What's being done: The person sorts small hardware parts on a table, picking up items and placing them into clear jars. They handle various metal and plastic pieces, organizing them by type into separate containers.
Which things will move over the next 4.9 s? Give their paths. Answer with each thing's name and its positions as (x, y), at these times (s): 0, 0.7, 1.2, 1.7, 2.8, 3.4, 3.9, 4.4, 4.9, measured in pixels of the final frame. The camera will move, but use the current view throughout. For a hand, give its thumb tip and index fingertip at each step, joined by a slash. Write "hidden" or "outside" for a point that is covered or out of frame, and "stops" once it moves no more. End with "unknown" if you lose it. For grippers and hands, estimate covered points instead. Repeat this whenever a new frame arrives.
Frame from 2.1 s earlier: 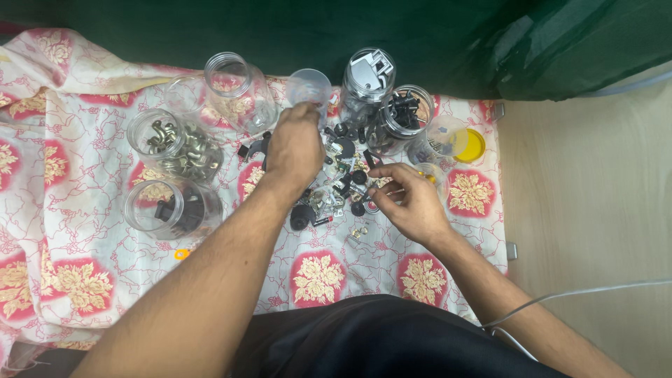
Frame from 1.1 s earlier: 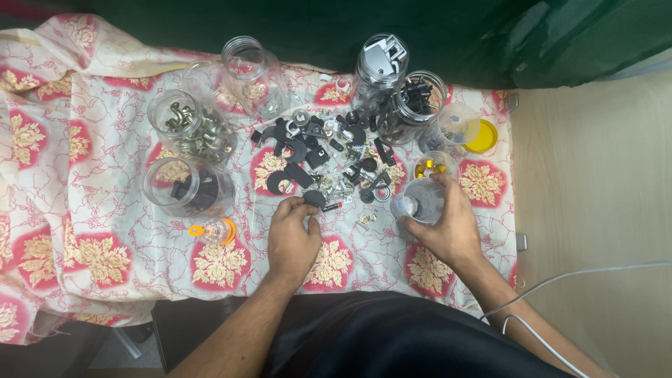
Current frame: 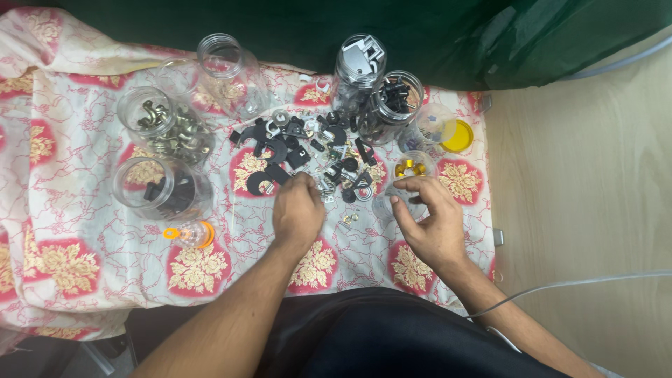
left hand: (313, 189)/(314, 187) (343, 197)/(344, 197) (308, 206)/(310, 207) (306, 209)/(308, 208) (318, 194)/(315, 190) (300, 183)/(293, 179) (302, 178)/(304, 179) (305, 183)/(311, 185) (305, 176)/(303, 169)
right hand: (395, 199)/(398, 185) (379, 206)/(381, 198) (405, 199)/(410, 185) (414, 192)/(411, 182) (402, 182)/(403, 176) (399, 184)/(400, 177) stops

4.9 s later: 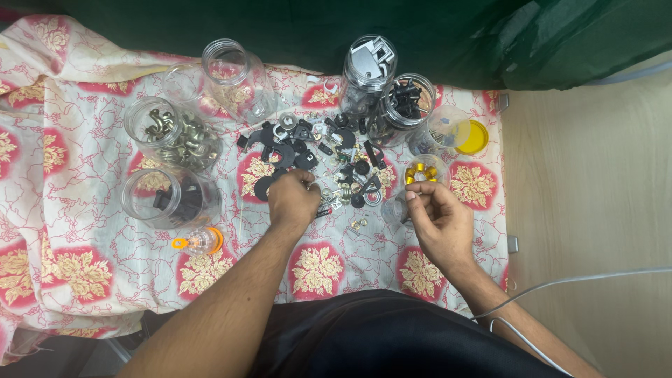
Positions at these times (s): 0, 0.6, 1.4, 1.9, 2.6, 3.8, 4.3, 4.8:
small silver metal piece: hidden hidden (397, 203) (424, 196) hidden hidden hidden hidden
small silver screw: hidden hidden hidden hidden hidden (384, 216) (391, 239) (412, 228)
left hand: (313, 186)/(311, 178) (315, 185)/(315, 184) (392, 191)/(405, 183) (322, 191)/(328, 183) (323, 208)/(325, 198) (380, 216)/(380, 211) (383, 241)/(381, 236) (338, 258)/(338, 256)
right hand: (410, 197)/(408, 190) (410, 194)/(409, 188) (396, 209)/(400, 196) (425, 203)/(431, 195) (411, 207)/(413, 199) (392, 225)/(391, 212) (398, 249)/(396, 234) (420, 233)/(420, 222)

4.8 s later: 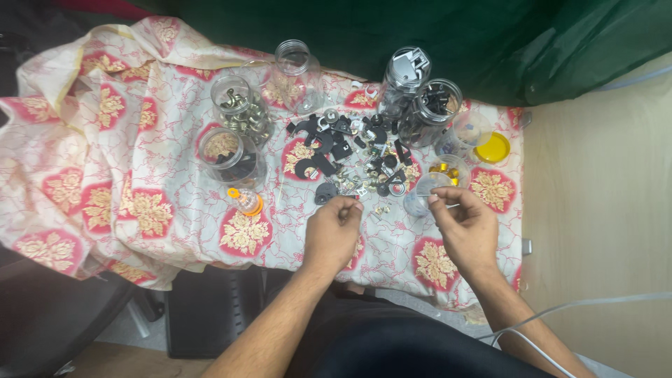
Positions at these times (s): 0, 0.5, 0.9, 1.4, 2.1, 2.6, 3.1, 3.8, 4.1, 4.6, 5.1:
small silver screw: hidden hidden hidden hidden hidden hidden (381, 162) (394, 174) (401, 180) (438, 168) hidden
left hand: (359, 208)/(359, 211) (350, 182)/(354, 183) (351, 193)/(352, 193) (350, 180)/(357, 174) (356, 176)/(367, 170) (359, 176)/(361, 176) (380, 163)/(380, 163) (393, 177)/(393, 177) (395, 180)/(399, 179) (364, 168)/(367, 162) (341, 176)/(341, 171)
right hand: (433, 200)/(434, 193) (451, 183)/(455, 178) (432, 183)/(434, 181) (414, 196)/(415, 195) (416, 206)/(416, 205) (413, 199)/(413, 199) (405, 196)/(405, 195) (400, 192)/(402, 180) (399, 188)/(403, 177) (437, 172)/(440, 168) (460, 170)/(465, 165)

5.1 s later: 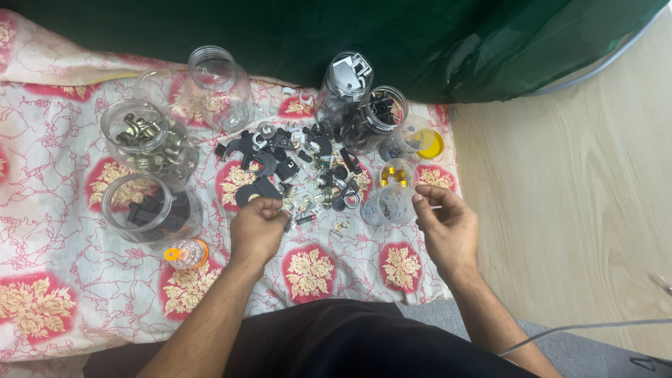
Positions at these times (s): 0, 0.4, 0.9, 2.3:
left hand: (283, 217)/(280, 209) (283, 211)/(286, 205) (294, 215)/(294, 216) (303, 209)/(306, 199)
right hand: (415, 199)/(417, 190) (381, 210)/(381, 205) (349, 216)/(349, 211) (343, 204)/(334, 201)

